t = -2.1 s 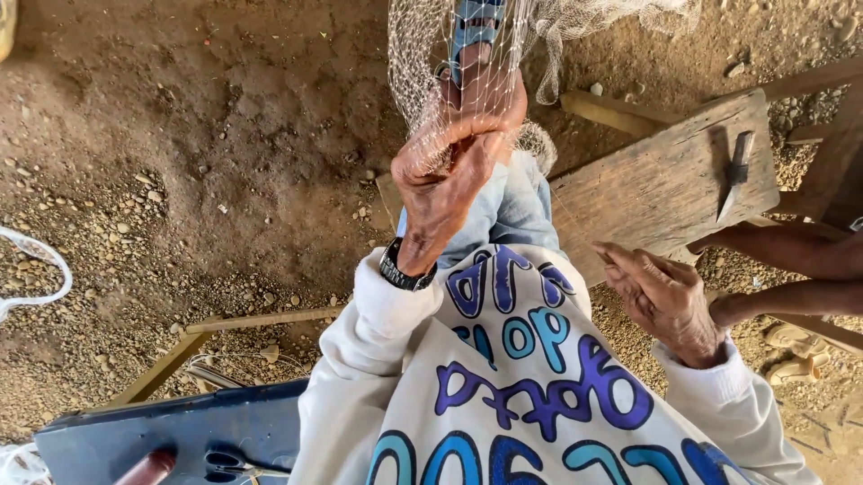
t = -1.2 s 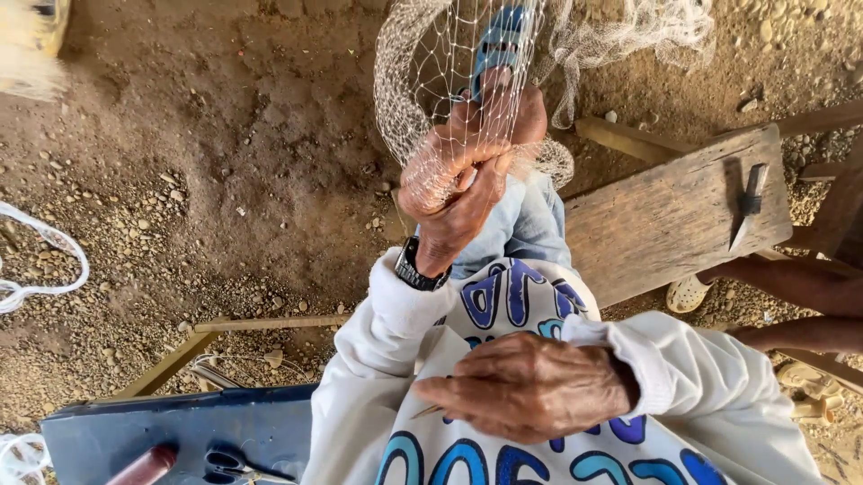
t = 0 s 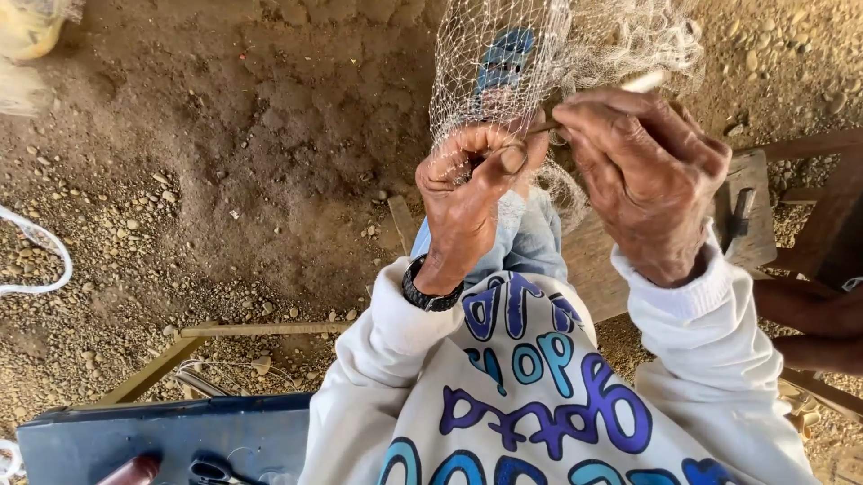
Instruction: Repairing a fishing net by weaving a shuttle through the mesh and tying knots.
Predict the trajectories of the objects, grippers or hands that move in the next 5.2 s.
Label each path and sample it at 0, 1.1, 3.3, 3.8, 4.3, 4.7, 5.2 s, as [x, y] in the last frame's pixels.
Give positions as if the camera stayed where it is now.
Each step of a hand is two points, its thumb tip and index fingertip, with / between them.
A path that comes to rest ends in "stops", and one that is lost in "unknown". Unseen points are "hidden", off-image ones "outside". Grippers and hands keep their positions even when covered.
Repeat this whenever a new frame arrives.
white mesh fishing net: [492, 70] [485, 60] [499, 105] [493, 112] [482, 95] [504, 93] [519, 92]
thin netting shuttle: [593, 104] [596, 337] hidden [451, 404] [540, 255] [607, 142] [588, 120]
left hand: [507, 161]/[511, 156] [528, 130]/[522, 139] [525, 172]/[531, 160] [534, 182]/[538, 179] [517, 167]/[508, 180] [532, 172]/[525, 175] [537, 176]/[527, 174]
right hand: [586, 117]/[575, 96] [589, 351]/[564, 352] [655, 298]/[643, 267] [471, 401]/[445, 372] [515, 157]/[600, 194] [584, 144]/[598, 135] [580, 131]/[572, 129]

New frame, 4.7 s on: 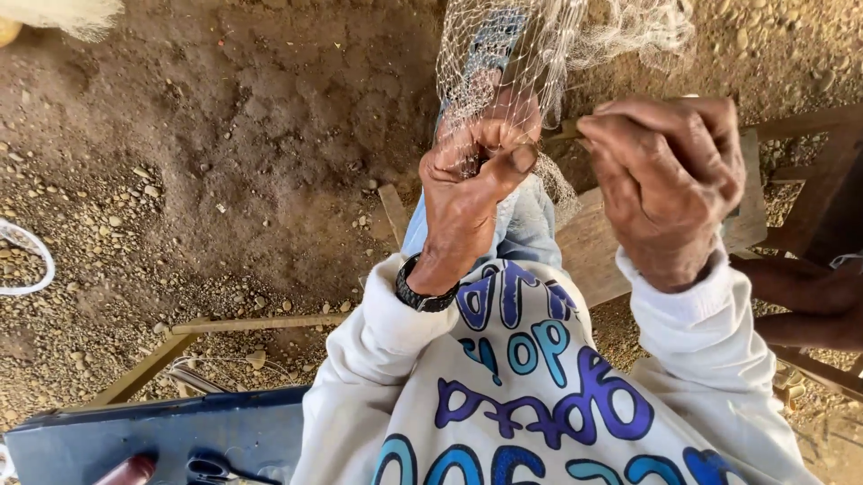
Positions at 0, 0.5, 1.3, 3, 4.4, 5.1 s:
white mesh fishing net: [499, 70] [515, 69] [487, 70] [491, 65] [451, 87] [439, 87]
thin netting shuttle: [607, 121] [586, 98] [551, 361] hidden hidden hidden
left hand: [530, 154]/[522, 157] [535, 158]/[524, 156] [461, 120]/[519, 98] [526, 151]/[526, 137] [480, 133]/[485, 126] [469, 131]/[478, 133]
right hand: [583, 123]/[597, 113] [578, 109]/[570, 108] [573, 324]/[520, 309] unknown

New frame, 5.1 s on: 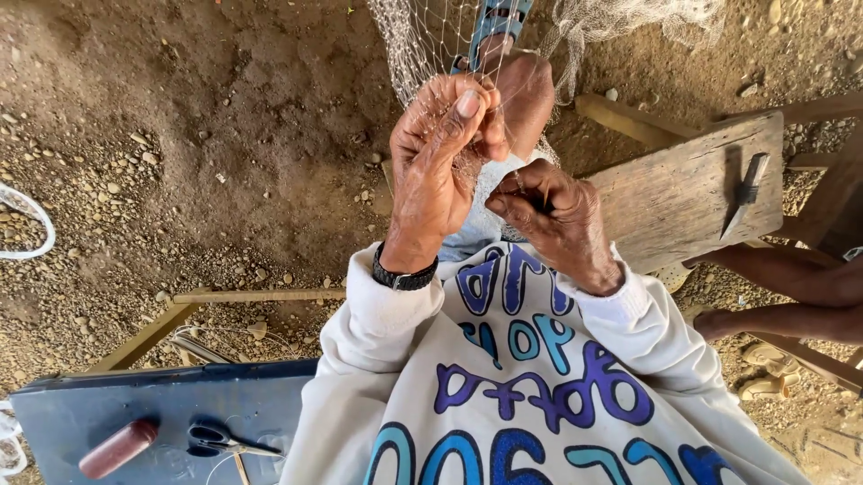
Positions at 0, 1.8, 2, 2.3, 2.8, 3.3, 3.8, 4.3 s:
white mesh fishing net: [445, 54] [457, 23] [475, 28] [487, 33] [505, 32] [455, 46] [457, 38] [419, 32]
thin netting shuttle: hidden [466, 290] [560, 137] [543, 118] [519, 111] [491, 102] [491, 80] [621, 172]
left hand: [476, 105]/[486, 107] [482, 107]/[503, 103] [480, 118]/[507, 108] [492, 128]/[515, 110] [500, 129]/[512, 106] [475, 120]/[504, 118] [469, 123]/[489, 129] [441, 116]/[476, 108]
right hand: [504, 200]/[505, 194] [473, 315]/[456, 243] [578, 170]/[548, 147] [575, 115]/[566, 104] [513, 126]/[529, 114] [582, 54]/[567, 52] [503, 106]/[500, 87] [616, 165]/[632, 158]

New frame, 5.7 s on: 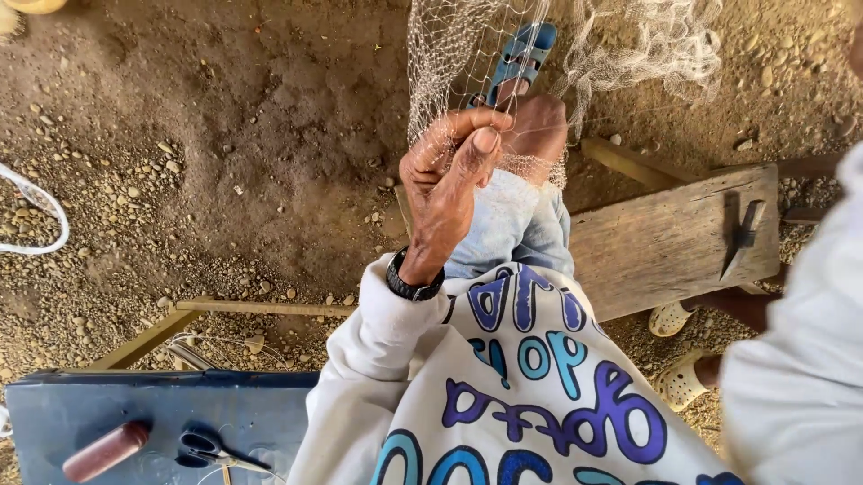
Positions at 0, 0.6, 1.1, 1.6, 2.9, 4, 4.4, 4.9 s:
white mesh fishing net: [465, 67] [493, 69] [500, 67] [496, 67] [522, 59] [541, 60] [523, 50] [526, 64]
thin netting shuttle: hidden [714, 73] [702, 81] [689, 88] [491, 319] [566, 125] [698, 372] [708, 231]
left hand: [488, 137]/[502, 119] [513, 147]/[517, 137] [520, 145]/[519, 138] [503, 142]/[506, 132] [514, 141]/[526, 168] [524, 141]/[532, 151] [525, 128]/[538, 111] [535, 138]/[537, 127]
right hand: [771, 85]/[770, 23] outside unknown

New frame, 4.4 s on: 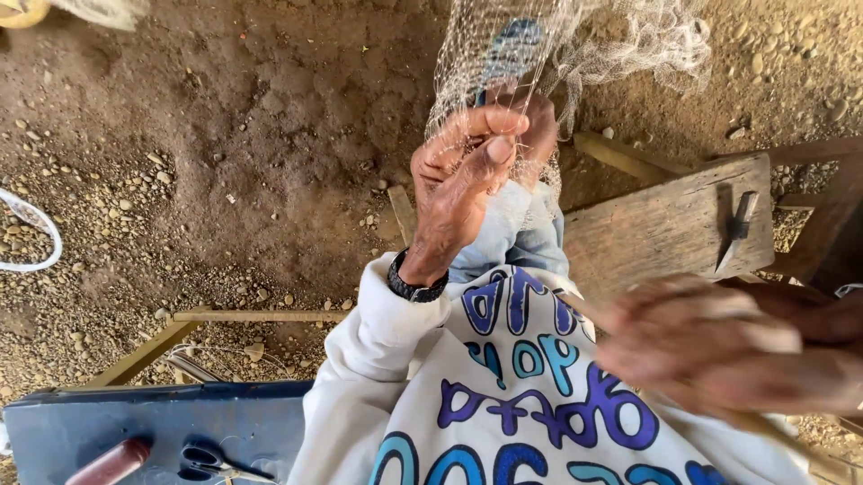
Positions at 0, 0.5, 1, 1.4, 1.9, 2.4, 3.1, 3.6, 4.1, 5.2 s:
white mesh fishing net: [496, 65] [500, 79] [397, 43] [334, 24] [351, 20] [389, 25] [451, 29] [435, 37] [486, 48] [506, 74]
thin netting shuttle: [688, 377] [696, 233] [702, 122] [592, 35] outside [475, 17] [510, 51] [693, 128] [702, 235] [641, 207]
left hand: [502, 143]/[515, 124] [513, 152]/[515, 140] [403, 105]/[426, 96] [372, 110]/[393, 96] [391, 119]/[406, 104] [400, 120]/[422, 109] [448, 131]/[468, 116] [435, 130]/[460, 133] [472, 142]/[488, 139] [422, 153]/[519, 89]

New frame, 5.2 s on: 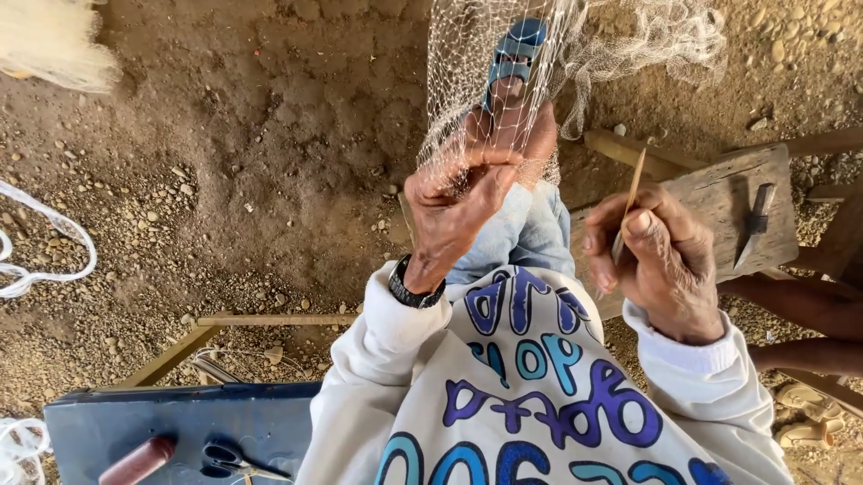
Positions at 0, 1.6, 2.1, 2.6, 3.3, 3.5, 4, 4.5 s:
white mesh fishing net: [492, 84] [500, 58] [479, 48] [477, 50] [489, 55] [489, 55] [474, 56] [478, 55]
thin netting shuttle: [627, 209] [593, 114] [573, 97] [555, 81] [546, 76] [530, 68] [523, 64] [513, 97]
left hand: [414, 162]/[506, 97] [518, 150]/[512, 162] [441, 132]/[452, 114] [502, 138]/[499, 132] [504, 153]/[504, 152] [501, 160]/[501, 152] [497, 149]/[495, 150] [501, 141]/[497, 149]
right hand: [637, 233]/[608, 226] [598, 101]/[596, 110] unknown

